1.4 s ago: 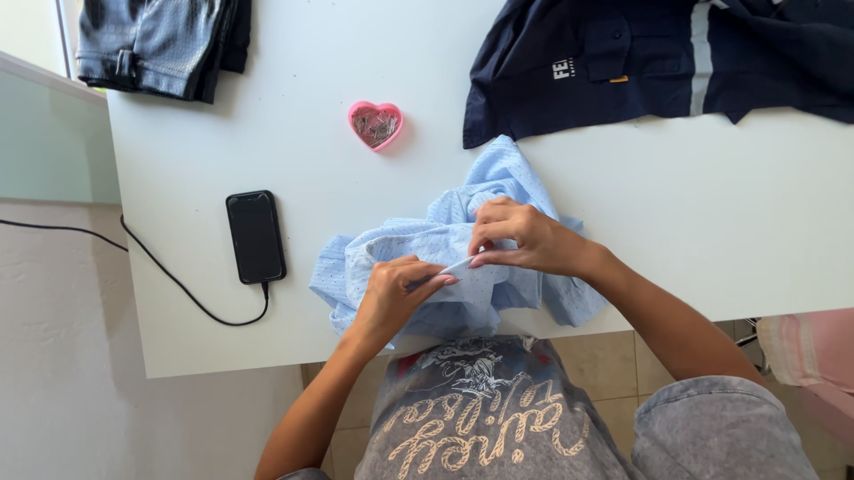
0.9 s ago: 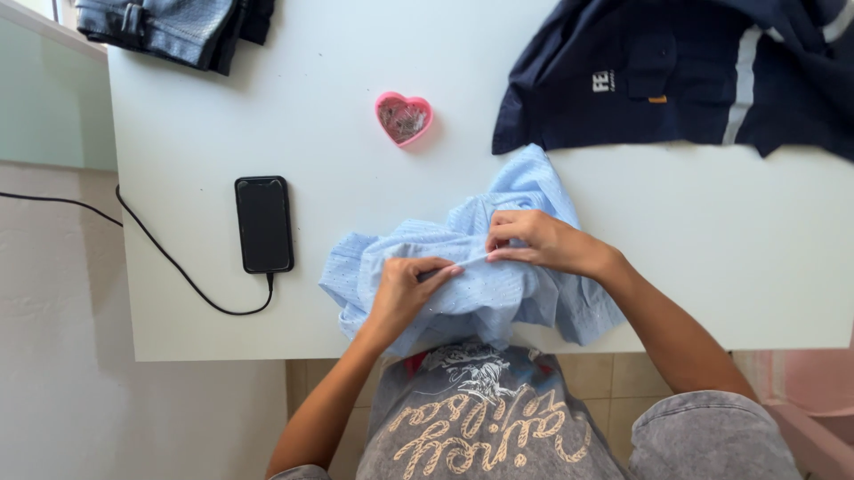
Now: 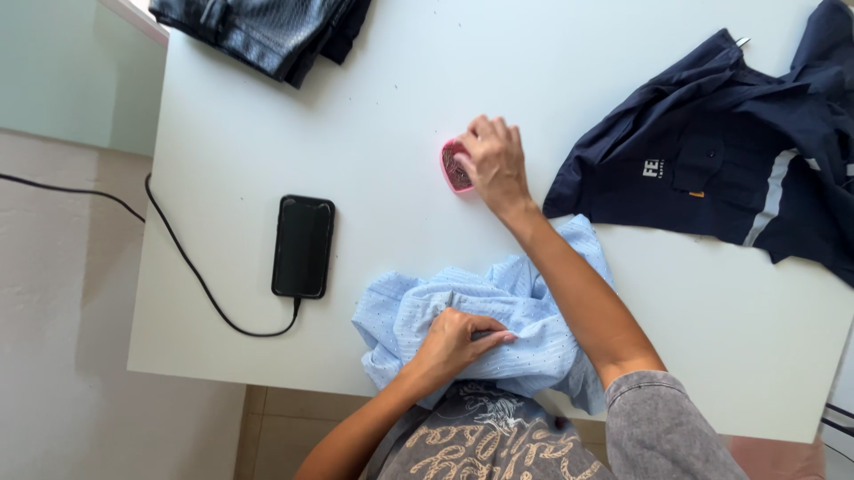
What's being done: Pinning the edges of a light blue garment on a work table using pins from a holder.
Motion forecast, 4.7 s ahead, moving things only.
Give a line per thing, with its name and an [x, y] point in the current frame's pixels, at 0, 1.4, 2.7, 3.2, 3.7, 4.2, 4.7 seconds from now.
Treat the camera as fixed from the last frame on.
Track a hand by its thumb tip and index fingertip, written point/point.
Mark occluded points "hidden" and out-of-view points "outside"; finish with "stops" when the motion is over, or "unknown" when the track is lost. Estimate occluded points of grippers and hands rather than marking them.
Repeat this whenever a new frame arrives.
light blue garment: [491, 317] [511, 312] [541, 322] [548, 324] [546, 323] [560, 331] [561, 332]
sewing pin: hidden [539, 333] [532, 348] [530, 350] [528, 357] [551, 378] hidden
left hand: [511, 335]/[510, 334] [520, 340]/[521, 337] [518, 350]/[522, 348] [527, 364]/[529, 363] [529, 364]/[535, 365] [524, 370]/[530, 375] [541, 402]/[531, 375]
right hand: [457, 154]/[465, 146] [556, 317]/[562, 321] [533, 346]/[541, 347] [543, 350]/[539, 347] [533, 349]/[529, 351] [572, 371]/[566, 344] [550, 381]/[556, 377]

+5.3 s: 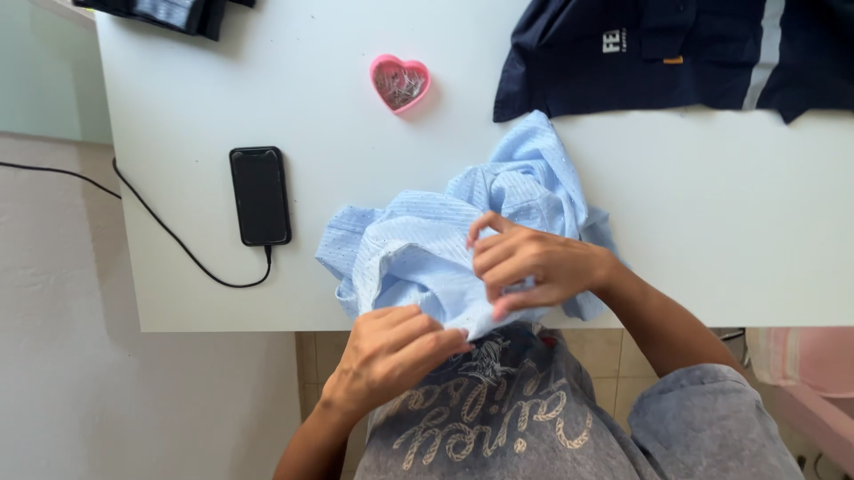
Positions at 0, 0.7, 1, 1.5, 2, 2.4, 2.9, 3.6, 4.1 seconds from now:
light blue garment: [460, 237] [447, 252] [438, 263] [451, 270] [456, 266] [455, 266] [452, 262] [450, 259] [448, 248]
left hand: [468, 340]/[455, 336] [454, 354]/[451, 363] [441, 366]/[435, 374] [428, 361]/[422, 356] [439, 330]/[444, 325] [445, 330]/[439, 312] [423, 339]/[417, 329] [472, 323]/[444, 290] [449, 285]/[450, 281]
right hand: [493, 317]/[502, 307] [482, 303]/[456, 331] [478, 348]/[462, 349] [494, 304]/[481, 296] [485, 336]/[445, 303] [469, 316]/[466, 305] [480, 301]/[479, 299] [470, 266]/[474, 281] [449, 247]/[458, 266]

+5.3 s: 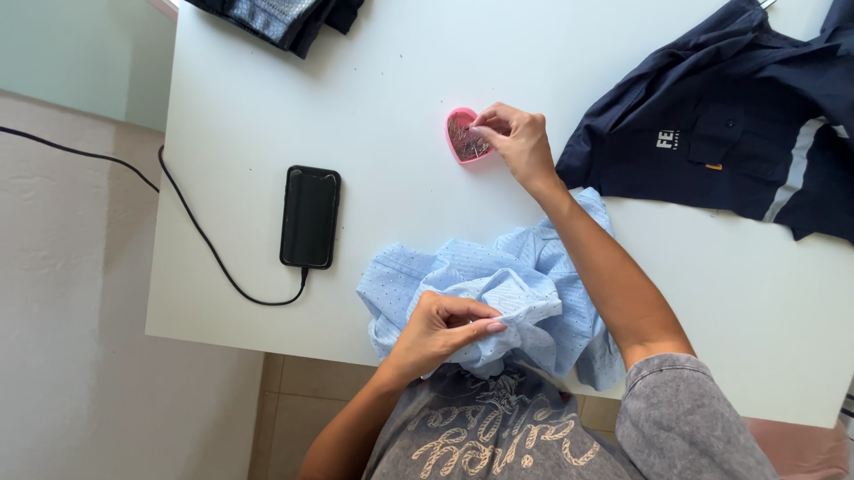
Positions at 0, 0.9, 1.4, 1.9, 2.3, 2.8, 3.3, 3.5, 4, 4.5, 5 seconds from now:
light blue garment: [500, 296] [547, 297] [561, 301] [561, 301] [569, 302] [563, 307] [579, 308] [562, 311] [515, 318] [590, 317] [629, 340]
sewing pin: [468, 129] [553, 343] [548, 335] [539, 333] [553, 348] hidden hidden hidden hidden hidden hidden
left hand: [502, 326]/[508, 320] [533, 343]/[538, 338] [536, 349]/[535, 340] [535, 346]/[533, 336] [533, 349]/[532, 349] [536, 354]/[542, 360] [546, 389]/[526, 357] [552, 411]/[544, 404] [454, 383]/[462, 369] outside [605, 456]/[607, 451]
right hand: [471, 131]/[475, 126] [578, 339]/[558, 347] [573, 347]/[560, 336] [560, 335]/[550, 326] [571, 344]/[557, 350] [594, 341]/[590, 328] [556, 375]/[563, 361] [578, 385]/[562, 361] [524, 301]/[537, 261] [531, 381]/[550, 381] [623, 429]/[626, 401]

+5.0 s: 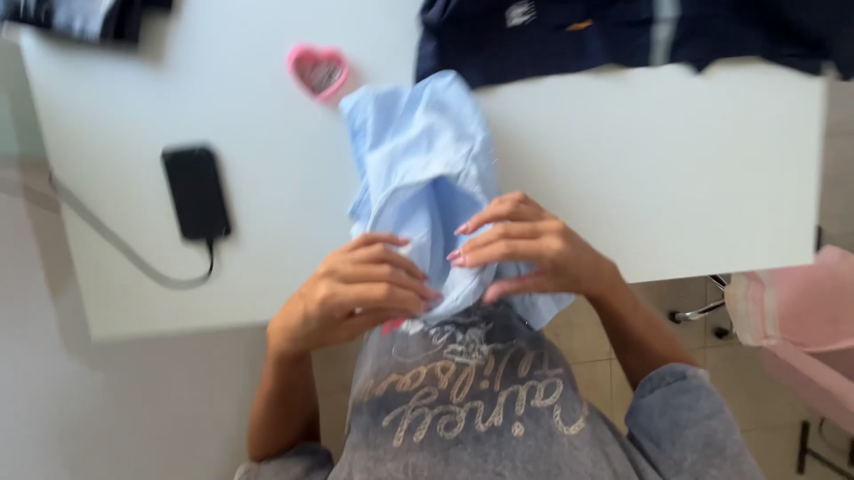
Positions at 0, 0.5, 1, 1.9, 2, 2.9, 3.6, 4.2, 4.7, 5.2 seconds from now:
light blue garment: [435, 207] [425, 220] [437, 207] [403, 189] [399, 190] [402, 185] [421, 164] [450, 181] stops
sewing pin: hidden hidden hidden hidden hidden [310, 62] [432, 217] [440, 230] [444, 233] hidden
left hand: [418, 316]/[427, 314] [401, 289]/[409, 278] [444, 250]/[440, 249] [410, 219]/[412, 223] [406, 216]/[409, 220] [407, 207]/[410, 211] [421, 214]/[425, 224] [434, 233]/[437, 234] [435, 237]/[440, 246] [438, 246]/[443, 253]
right hand: [473, 300]/[464, 270] [481, 255]/[476, 255] [460, 240]/[460, 235] [344, 96]/[339, 79] [345, 95]/[340, 79] [317, 64]/[313, 60] [442, 214]/[443, 217] [444, 228]/[448, 232] [454, 233]/[452, 238] [484, 219]/[474, 217]

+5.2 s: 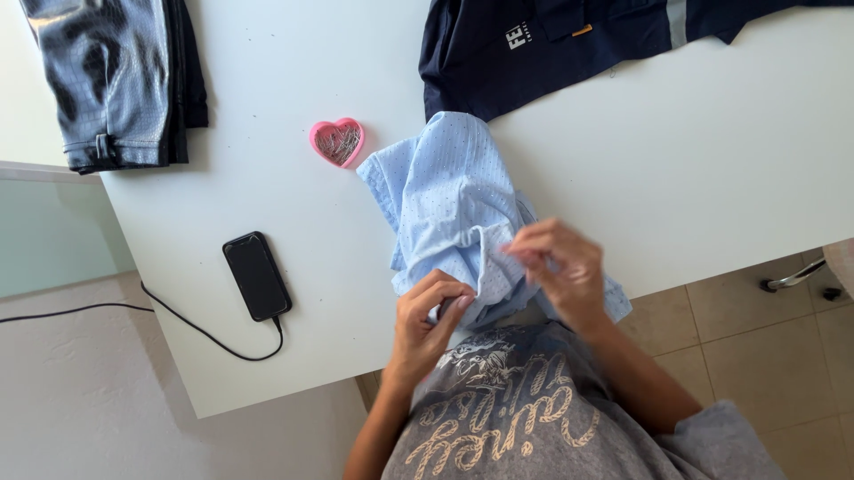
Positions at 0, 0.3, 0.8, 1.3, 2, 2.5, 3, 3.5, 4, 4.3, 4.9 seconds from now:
light blue garment: [475, 229] [463, 236] [473, 241] [493, 267] [447, 431] outside outside [733, 413] [692, 400] [751, 447] [787, 446]
left hand: [471, 294]/[478, 298] [470, 325]/[471, 313] [479, 285]/[469, 282] [508, 270]/[505, 253] [573, 324]/[442, 291] unknown
right hand: [511, 260]/[501, 258] [496, 327]/[491, 306] [538, 320]/[527, 262] [583, 297]/[576, 295] [524, 426]/[548, 340] unknown

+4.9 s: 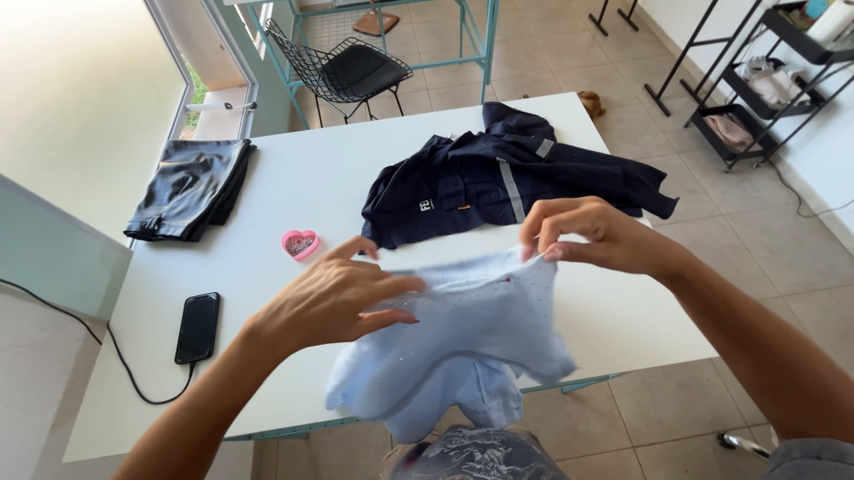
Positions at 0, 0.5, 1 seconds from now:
left hand: [413, 321]/[415, 294] [420, 337]/[378, 322] [432, 319]/[449, 308]
right hand: [533, 262]/[544, 270] [516, 292]/[539, 282] [509, 264]/[525, 257]

